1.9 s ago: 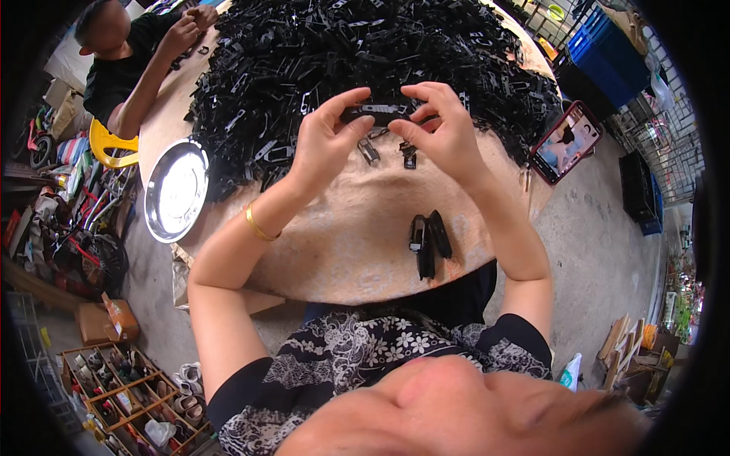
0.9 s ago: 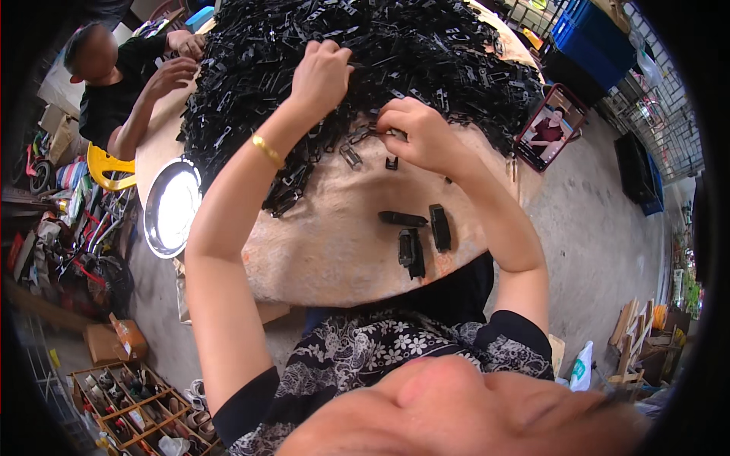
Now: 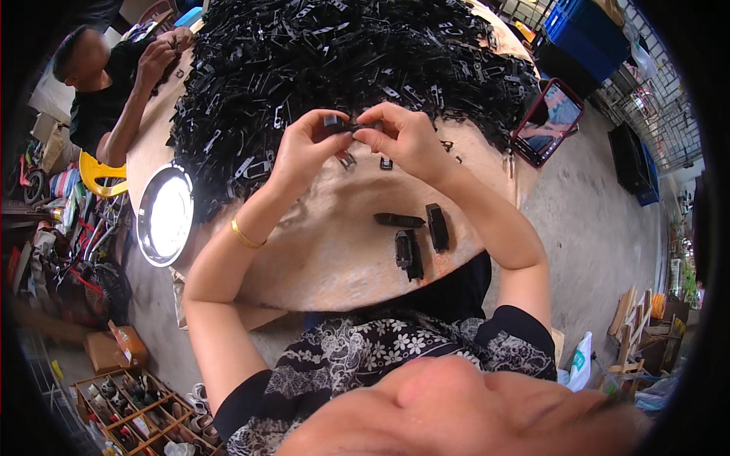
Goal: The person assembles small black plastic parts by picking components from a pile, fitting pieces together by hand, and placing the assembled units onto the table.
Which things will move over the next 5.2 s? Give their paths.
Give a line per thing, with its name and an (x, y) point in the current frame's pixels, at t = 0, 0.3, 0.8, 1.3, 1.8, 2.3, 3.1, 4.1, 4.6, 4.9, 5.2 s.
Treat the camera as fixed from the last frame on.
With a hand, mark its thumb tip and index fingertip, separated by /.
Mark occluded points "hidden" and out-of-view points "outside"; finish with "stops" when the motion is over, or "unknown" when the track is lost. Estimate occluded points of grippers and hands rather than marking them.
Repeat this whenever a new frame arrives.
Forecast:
black plastic buckle housing: (335, 125) (342, 129) (345, 135) (315, 98) (287, 95) (292, 98) (301, 101) (328, 117) (330, 128) (324, 117) (329, 121)
left hand: (350, 137)/(347, 120) (344, 137)/(345, 121) (345, 136)/(350, 120) (291, 96)/(299, 83) (267, 91)/(275, 79) (273, 94)/(278, 85) (284, 98)/(290, 87) (320, 120)/(328, 103) (333, 130)/(332, 113) (324, 119)/(322, 96) (328, 120)/(327, 92)
right hand: (360, 134)/(363, 121) (363, 131)/(361, 114) (360, 145)/(354, 125) (367, 116)/(368, 105) (368, 117)/(354, 103) (341, 59)/(329, 51) (330, 79)/(326, 66) (351, 104)/(359, 113) (345, 129)/(357, 137) (355, 117)/(363, 108) (354, 134)/(353, 131)

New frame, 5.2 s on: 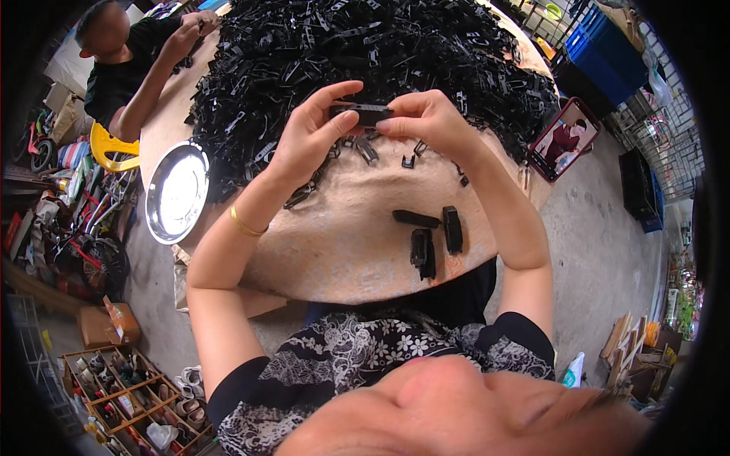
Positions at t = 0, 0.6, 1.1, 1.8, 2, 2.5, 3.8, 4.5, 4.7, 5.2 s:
black plastic buckle housing: (360, 113) (388, 229) stops
black plastic buckle housing: hidden hidden hidden (368, 107) (370, 112) (371, 104) (367, 110) (362, 111) (369, 105) (401, 165)
small black plastic clip: (420, 148) (414, 147) (409, 84) (394, 103) hidden hidden hidden hidden hidden hidden
left hand: (357, 113)/(358, 86) (391, 167)/(399, 158) (346, 62)/(339, 57) (351, 92)/(368, 92) (356, 98)/(369, 97) (354, 97)/(360, 78) (355, 106)/(363, 96) (361, 117)/(360, 98) (363, 108)/(362, 83) (392, 168)/(401, 149)
right hand: (381, 130)/(379, 127) (428, 143)/(412, 135) (406, 93)/(399, 74) (387, 111)/(382, 92) (385, 117)/(380, 99) (371, 116)/(373, 85) (382, 106)/(381, 96) (378, 107)/(379, 94) (376, 111)/(373, 99) (428, 62)/(427, 63)

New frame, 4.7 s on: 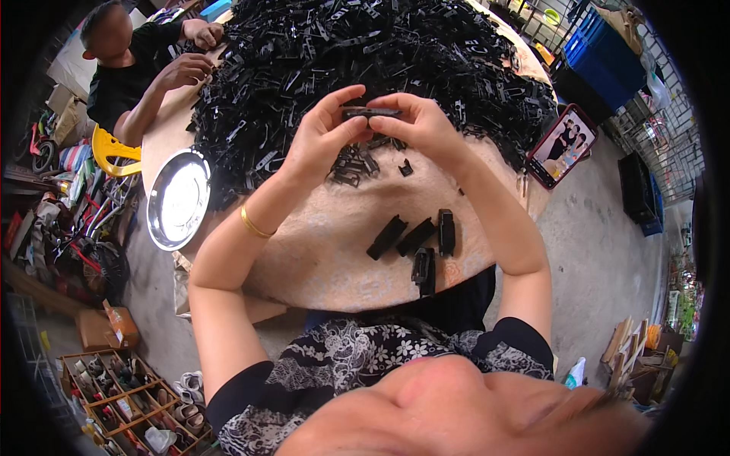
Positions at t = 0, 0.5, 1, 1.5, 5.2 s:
black plastic buckle housing: (370, 114) (401, 173) (367, 222) stops
black plastic buckle housing: hidden hidden hidden (344, 57) (365, 131)
left hand: (363, 117)/(363, 92) (392, 176)/(401, 157) (362, 72)/(356, 64) (340, 62)/(350, 47) (361, 125)/(368, 112)
right hand: (377, 120)/(373, 108) (428, 71)/(427, 71) (437, 74)/(443, 73) (440, 72)/(430, 63) (535, 89)/(515, 82)

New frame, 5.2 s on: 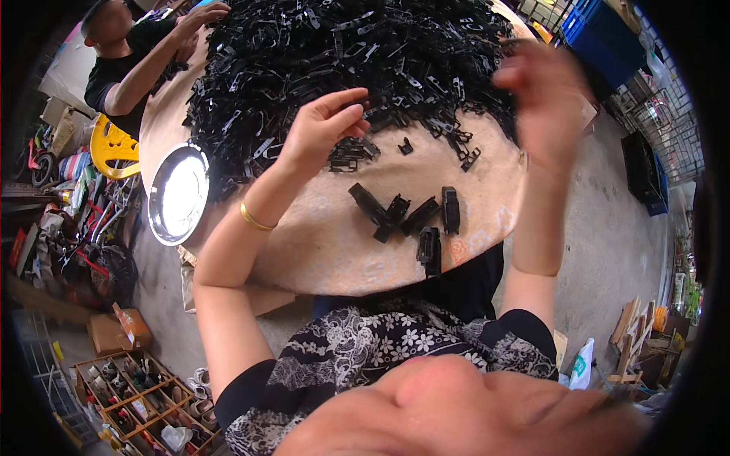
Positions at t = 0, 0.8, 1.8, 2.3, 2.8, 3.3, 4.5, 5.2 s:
black plastic buckle housing: (363, 112) (369, 111) (381, 130) (373, 120) (382, 128) (366, 115) (365, 107) (395, 184)
left hand: (358, 106)/(365, 93) (362, 106)/(367, 92) (371, 124)/(379, 121) (365, 110)/(375, 104) (364, 118)/(375, 110) (351, 109)/(362, 99) (360, 109)/(359, 83) (383, 349)/(380, 407)
right hand: (536, 60)/(515, 53) (393, 105)/(418, 112) (350, 72)/(335, 67) (389, 112)/(377, 102) (397, 116)/(382, 96) (387, 128)/(373, 103) (381, 115)/(373, 98) (410, 184)/(414, 174)

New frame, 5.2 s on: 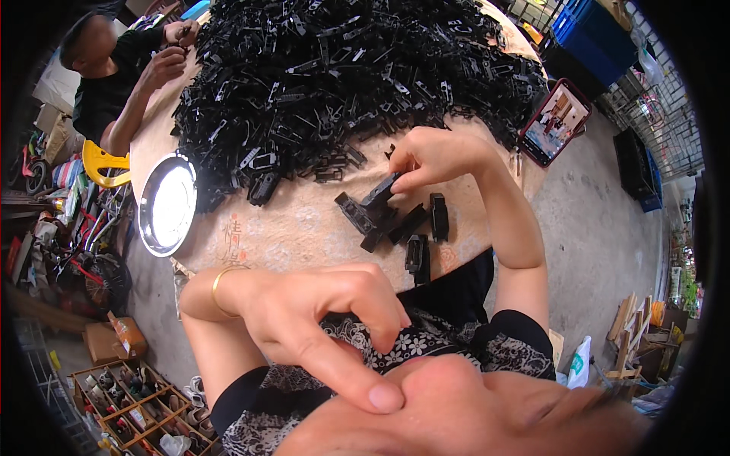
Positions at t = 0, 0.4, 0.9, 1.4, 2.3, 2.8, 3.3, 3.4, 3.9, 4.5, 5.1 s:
black plastic buckle housing: hidden hidden hidden hidden (360, 132) (357, 128) (355, 124) (355, 123) (362, 114) (369, 138) (354, 118)
left hand: (369, 357)/(367, 415) (362, 353)/(381, 401) (321, 96)/(333, 83) (278, 69)/(276, 60) (357, 123)/(366, 120) (346, 118)/(361, 115) (339, 115)/(355, 111) (341, 115)/(356, 111) (345, 121)/(351, 104) (360, 132)/(367, 122) (330, 111)/(344, 104)
right hand: (396, 191)/(401, 180) (393, 168)/(406, 165) (383, 140)/(396, 133) (391, 120)/(391, 112) (376, 127)/(365, 109) (375, 120)/(366, 99) (375, 125)/(370, 106) (373, 124)/(370, 107) (363, 140)/(358, 118) (382, 69)/(380, 61) (386, 73)/(383, 59)

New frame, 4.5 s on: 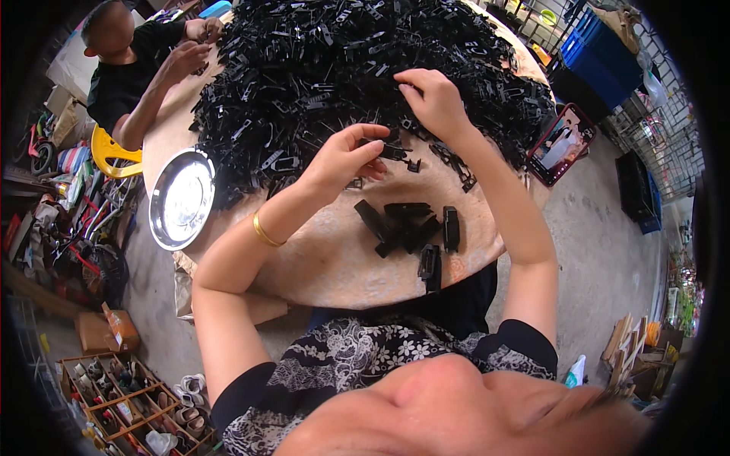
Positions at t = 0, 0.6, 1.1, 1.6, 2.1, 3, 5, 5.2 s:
black plastic buckle housing: (388, 149) (376, 129) (377, 130) (368, 168) (373, 138) (365, 128) (363, 227) (363, 227)
flat black slotted plastic plate: hidden (397, 82) (386, 115) (390, 127) hidden hidden hidden hidden
left hand: (381, 143)/(386, 134) (353, 121)/(366, 116) (358, 125)/(364, 116) (364, 136)/(377, 154) (355, 115)/(370, 115) (361, 128)/(361, 112) (250, 54)/(255, 46) (267, 31)/(271, 28)
right hand: (404, 84)/(402, 76) (408, 89)/(406, 75) (402, 114)/(398, 102) (412, 125)/(405, 107) (443, 87)/(439, 73) (387, 133)/(388, 119) (392, 150)/(390, 136) (394, 145)/(393, 136)

